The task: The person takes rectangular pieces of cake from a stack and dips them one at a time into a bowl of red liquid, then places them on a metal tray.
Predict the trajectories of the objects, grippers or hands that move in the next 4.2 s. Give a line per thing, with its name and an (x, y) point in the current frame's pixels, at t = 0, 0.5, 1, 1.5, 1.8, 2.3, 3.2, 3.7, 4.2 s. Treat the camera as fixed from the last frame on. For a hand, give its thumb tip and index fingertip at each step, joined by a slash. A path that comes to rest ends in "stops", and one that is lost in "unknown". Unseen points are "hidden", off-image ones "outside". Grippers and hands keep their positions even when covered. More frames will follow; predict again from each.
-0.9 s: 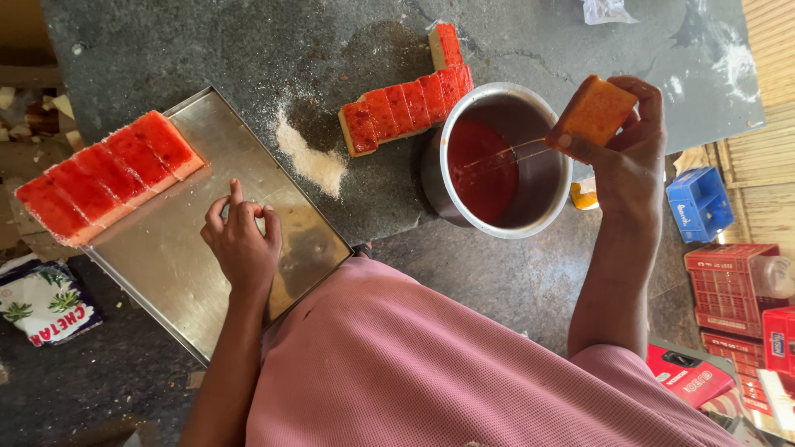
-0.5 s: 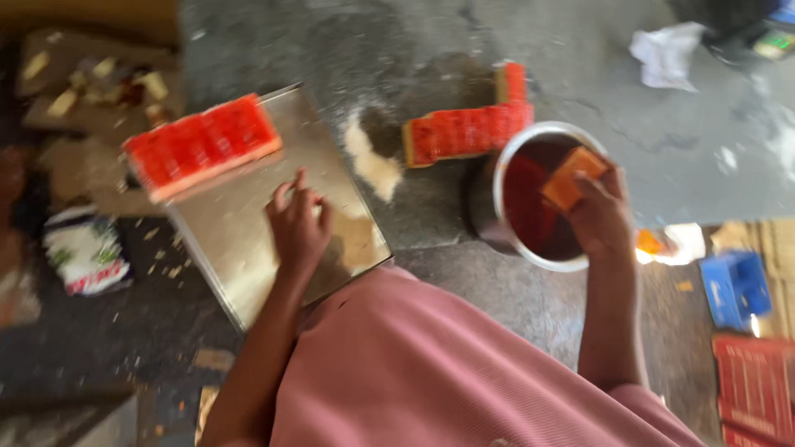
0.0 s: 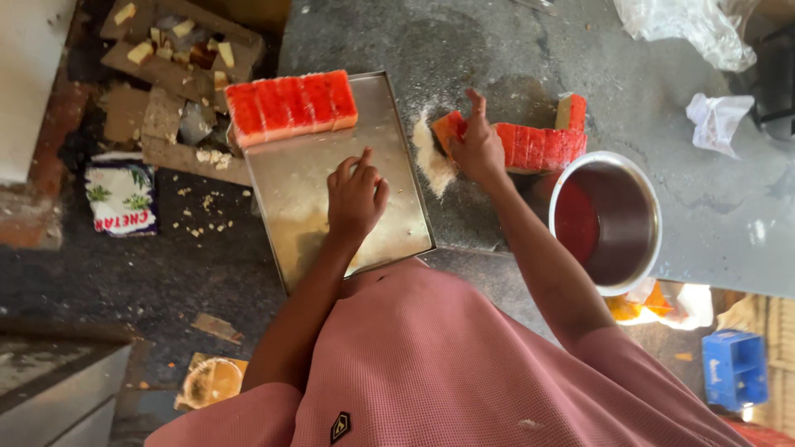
red-glazed rectangular cake piece: (450, 130) (442, 135) (435, 162) (379, 100) (360, 94) (354, 99) stops
red-glazed rectangular cake piece: (570, 112) (570, 112) (570, 112) (570, 112) (570, 112) (585, 126) (627, 166) (571, 201) (551, 203)
right hand: (456, 140)/(475, 89) (439, 150)/(461, 92) (453, 170)/(429, 135) (380, 127)/(405, 75) (357, 135)/(385, 76) (546, 92)/(572, 71) (632, 177)/(622, 142) (557, 213)/(573, 196) (534, 219)/(562, 197)

